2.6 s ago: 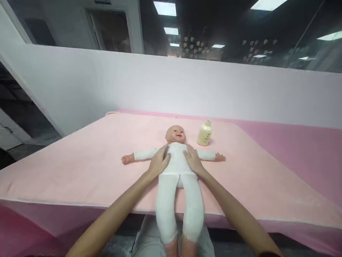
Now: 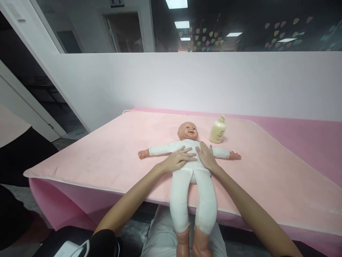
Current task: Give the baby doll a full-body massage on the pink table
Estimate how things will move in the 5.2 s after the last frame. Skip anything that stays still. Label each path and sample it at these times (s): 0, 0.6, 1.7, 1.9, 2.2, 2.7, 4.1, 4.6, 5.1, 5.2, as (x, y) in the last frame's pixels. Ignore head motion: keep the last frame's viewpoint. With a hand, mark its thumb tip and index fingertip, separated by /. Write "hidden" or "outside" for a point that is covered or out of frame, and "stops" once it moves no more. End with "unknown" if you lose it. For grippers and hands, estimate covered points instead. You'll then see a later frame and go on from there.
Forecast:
left hand: (188, 161)/(198, 160) (186, 150)/(180, 142) (170, 149)/(168, 147) (167, 148)/(165, 147) (163, 144)/(157, 148) (156, 142)/(155, 147) (163, 142)/(164, 141) (171, 139)/(158, 134) (175, 143)/(172, 131) (174, 145)/(176, 132)
right hand: (196, 147)/(199, 142) (188, 164)/(183, 165) (213, 149)/(217, 152) (221, 148)/(223, 154) (226, 148)/(226, 153) (228, 147)/(230, 153) (209, 152)/(207, 156) (216, 140)/(211, 141) (207, 146)/(210, 137) (206, 149)/(205, 138)

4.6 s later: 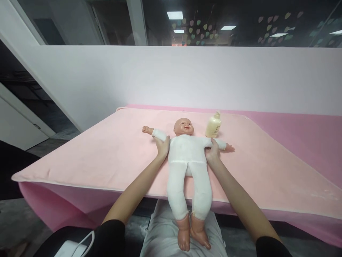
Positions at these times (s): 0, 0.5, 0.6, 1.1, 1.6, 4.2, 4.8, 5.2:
left hand: (168, 136)/(154, 131) (172, 140)/(169, 127) (171, 141)/(173, 128) (171, 144)/(176, 133) (166, 139)/(159, 126) (168, 139)/(167, 132) (170, 143)/(175, 132) (169, 140)/(168, 133)
right hand: (211, 135)/(207, 136) (203, 142)/(205, 132) (203, 144)/(201, 134) (201, 145)/(199, 138) (210, 140)/(219, 133) (205, 142)/(208, 138) (203, 143)/(202, 138) (205, 142)/(207, 138)

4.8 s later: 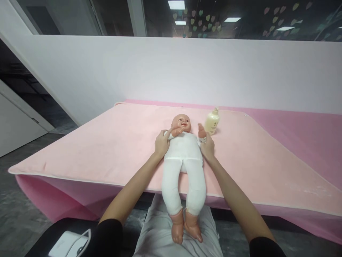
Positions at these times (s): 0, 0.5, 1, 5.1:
left hand: (167, 139)/(172, 128) (166, 137)/(165, 129) (166, 136)/(164, 124) (157, 132)/(152, 129)
right hand: (200, 140)/(200, 135) (202, 139)/(205, 134) (204, 136)/(208, 130) unknown

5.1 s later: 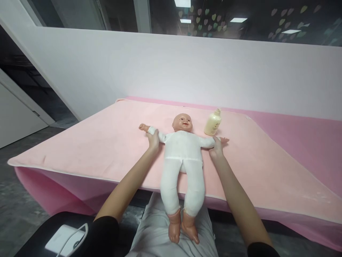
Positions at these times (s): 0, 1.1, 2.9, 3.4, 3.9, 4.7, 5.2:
left hand: (157, 131)/(153, 127) (164, 132)/(160, 121) (142, 131)/(131, 127) (170, 138)/(170, 137) (167, 137)/(171, 135) (167, 136)/(165, 143) (161, 129)/(166, 130)

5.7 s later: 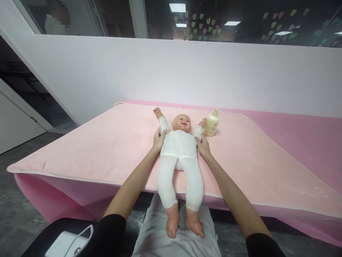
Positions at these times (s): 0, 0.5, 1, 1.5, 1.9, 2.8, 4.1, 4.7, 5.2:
left hand: (166, 131)/(166, 129) (169, 135)/(169, 140) (164, 143)/(168, 137) (166, 140)/(167, 134) (169, 132)/(165, 139) (164, 140)/(165, 136) (164, 146)/(161, 143) (167, 132)/(167, 135) (164, 146)/(169, 139)
right hand: (196, 137)/(195, 134) (192, 136)/(191, 139) (200, 147)/(197, 142) (199, 142)/(196, 137) (194, 136)/(194, 140) (200, 144)/(198, 140) (202, 146)/(200, 144) (197, 136)/(199, 142) (201, 146)/(200, 141)

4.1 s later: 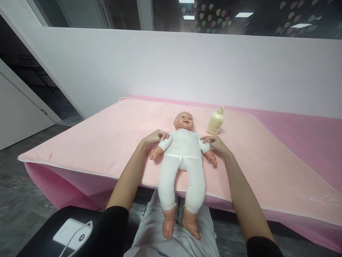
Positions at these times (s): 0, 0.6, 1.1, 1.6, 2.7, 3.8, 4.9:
left hand: (166, 143)/(163, 140) (170, 129)/(169, 132) (167, 143)/(171, 137) (168, 136)/(169, 131) (163, 145)/(167, 142) (167, 142)/(167, 139) (171, 138)/(174, 130)
right hand: (206, 144)/(203, 143) (201, 135)/(202, 140) (204, 145)/(203, 140) (203, 140)/(201, 138) (204, 146)/(203, 145) (204, 145)/(203, 143) (198, 141)/(199, 136)

